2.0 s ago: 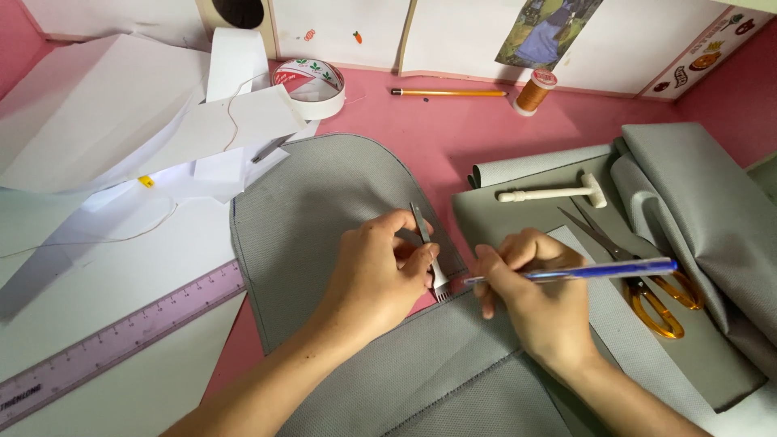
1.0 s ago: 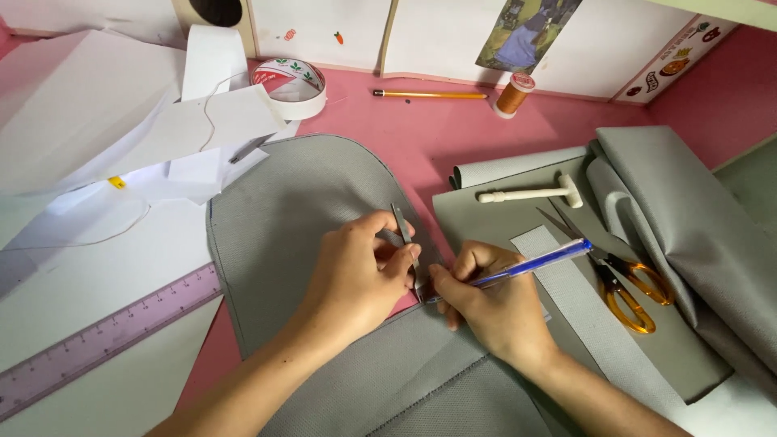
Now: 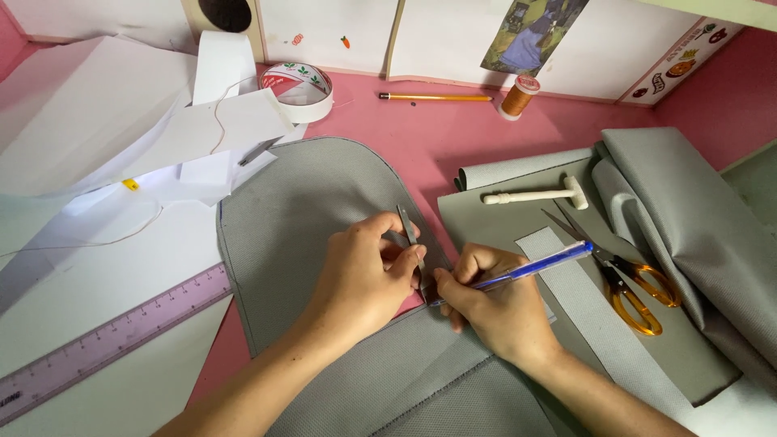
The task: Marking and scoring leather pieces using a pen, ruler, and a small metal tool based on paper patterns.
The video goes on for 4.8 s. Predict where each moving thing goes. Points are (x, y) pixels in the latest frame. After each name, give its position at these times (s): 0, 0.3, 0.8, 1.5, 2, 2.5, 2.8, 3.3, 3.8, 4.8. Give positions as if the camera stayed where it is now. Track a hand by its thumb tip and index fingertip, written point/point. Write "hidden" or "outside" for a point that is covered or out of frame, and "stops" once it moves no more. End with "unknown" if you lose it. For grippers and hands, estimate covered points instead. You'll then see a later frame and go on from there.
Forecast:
blue ballpoint pen: (512, 274) (512, 274) (513, 272) (581, 257) (570, 262) (557, 268) (548, 272) (524, 253) (524, 260) (513, 266)
metal pronged stitching chisel: (415, 255) (415, 255) (414, 255) (409, 246) (396, 150) (369, 161) (407, 261) stops
left hand: (422, 251)/(419, 250) (419, 252)/(419, 248) (420, 252)/(419, 248) (413, 239)/(409, 228) (400, 135)/(391, 139) (380, 154)/(369, 148) (415, 249)/(401, 226) (411, 255)/(407, 243) (412, 250)/(411, 248) (412, 254)/(408, 253)
right hand: (435, 272)/(472, 299) (434, 272)/(473, 297) (438, 268)/(479, 294) (534, 203)/(495, 240) unknown

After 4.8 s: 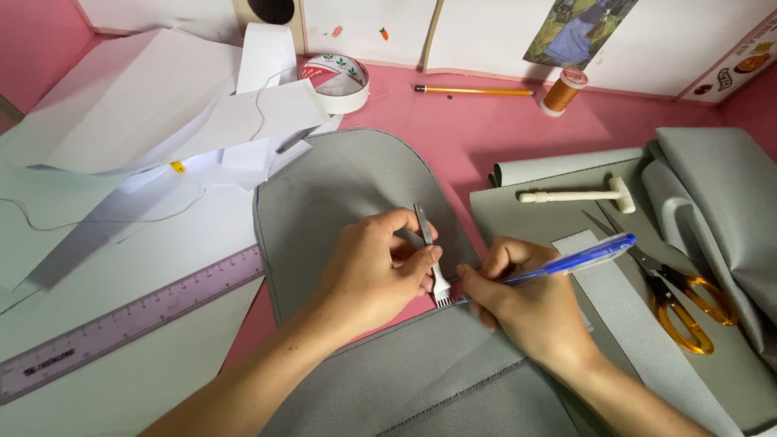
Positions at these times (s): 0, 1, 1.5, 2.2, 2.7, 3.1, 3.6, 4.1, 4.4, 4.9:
right hand: (459, 268)/(501, 293) (461, 273)/(496, 299) (457, 272)/(496, 298) (460, 274)/(498, 296) (461, 273)/(496, 296) (453, 268)/(489, 300) (454, 270)/(490, 300) (454, 275)/(474, 301) stops

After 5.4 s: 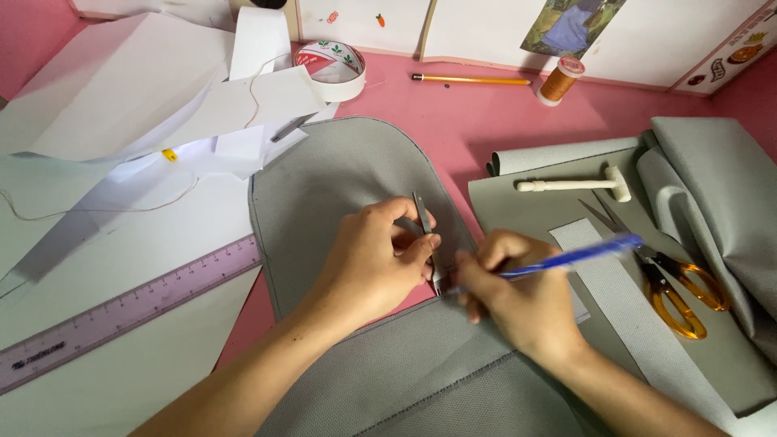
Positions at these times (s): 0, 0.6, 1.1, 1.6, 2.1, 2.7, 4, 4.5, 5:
blue ballpoint pen: (541, 265) (532, 265) (532, 265) (538, 261) (561, 239) (554, 240) (576, 212) (567, 208) (578, 206)
metal pronged stitching chisel: (429, 244) (428, 244) (428, 243) (428, 243) (410, 242) (417, 247) (423, 242) stops
left hand: (435, 243)/(436, 234) (434, 240)/(432, 240) (436, 239)/(431, 239) (436, 240)/(434, 237) (414, 239)/(415, 234) (422, 247)/(421, 235) (349, 8)/(363, 27) (311, 107)/(317, 112) (356, 71)/(364, 81)
right hand: (455, 262)/(477, 286) (447, 262)/(483, 292) (451, 263)/(488, 290) (454, 255)/(492, 282) (492, 221)/(526, 248) (476, 224)/(511, 254) (498, 207)/(520, 224) (490, 206)/(515, 226) (499, 204)/(528, 226)

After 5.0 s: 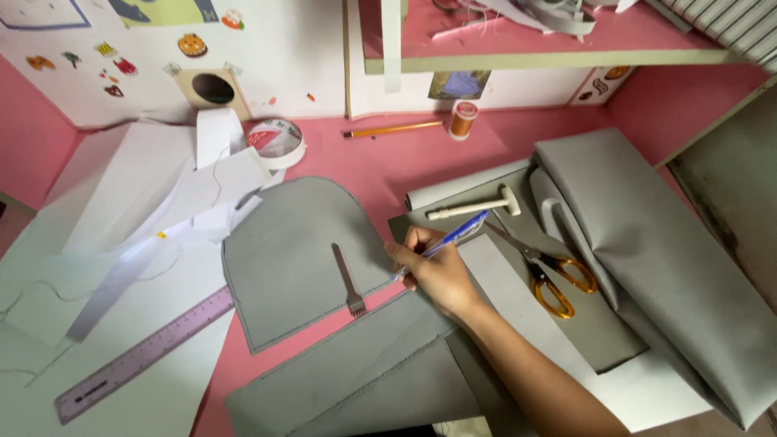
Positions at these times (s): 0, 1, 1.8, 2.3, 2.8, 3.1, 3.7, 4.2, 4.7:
blue ballpoint pen: (442, 244) (433, 250) (418, 279) (414, 281) (410, 279) (411, 279) (417, 294) stops
left hand: (265, 185)/(274, 187) (353, 283)/(318, 307) (348, 296)/(338, 300) (351, 301)/(344, 294) (352, 300)/(341, 294) (342, 296)/(338, 291) (331, 302)/(334, 294) stops
right hand: (389, 248)/(408, 263) (379, 254)/(399, 269) (367, 273)/(392, 297) (361, 281)/(380, 301) (356, 281)/(375, 300) (357, 278)/(386, 297) (363, 298)/(391, 312) (359, 297)/(385, 316) (359, 296)/(382, 316)

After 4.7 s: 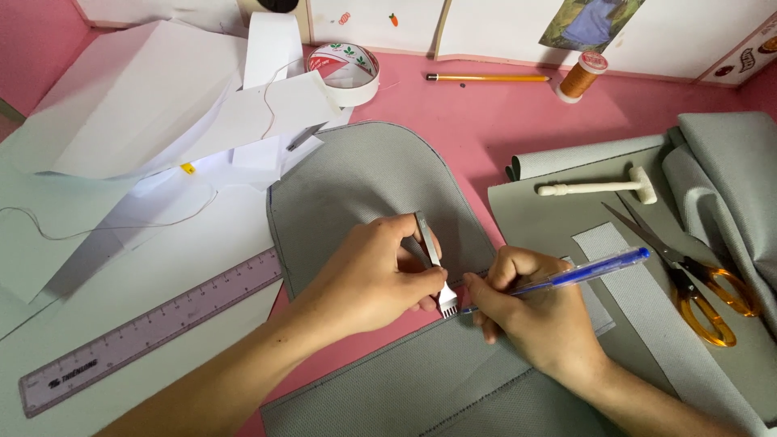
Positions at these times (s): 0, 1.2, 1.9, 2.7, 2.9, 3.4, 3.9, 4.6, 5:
right hand: (464, 275)/(506, 307) (463, 279)/(508, 307) (460, 279)/(503, 308) (459, 280)/(505, 310) (455, 281)/(497, 311) (456, 284)/(502, 309) (454, 281)/(493, 312) (452, 287)/(494, 314) (462, 270)/(504, 297)

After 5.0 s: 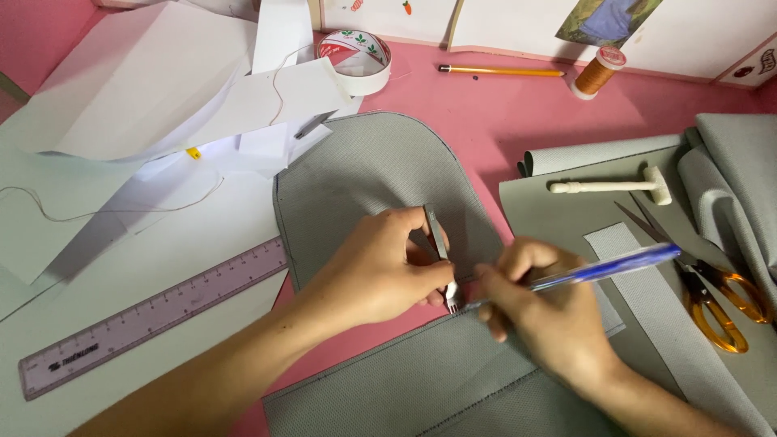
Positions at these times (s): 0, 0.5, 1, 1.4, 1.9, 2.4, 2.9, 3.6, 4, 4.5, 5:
blue ballpoint pen: (574, 277) (587, 261) (583, 266) (568, 285) (560, 284) (552, 287) (551, 288) (550, 289) (548, 289) (555, 285) (545, 290)
metal pronged stitching chisel: (442, 259) (427, 265) stops
left hand: (445, 273)/(446, 261) (431, 272)/(430, 257) (434, 271)/(433, 253) (438, 271)/(431, 252) (439, 271)/(432, 254) (433, 274)/(430, 256) (430, 273)/(429, 254) stops
right hand: (474, 268)/(517, 297) (493, 246)/(535, 275) (486, 252)/(526, 282) (468, 278)/(516, 307) (463, 277)/(507, 308) (454, 284)/(498, 313) (454, 283)/(497, 312) (454, 284)/(499, 314) (453, 285)/(497, 315) (460, 278)/(495, 310) (447, 285)/(486, 317)

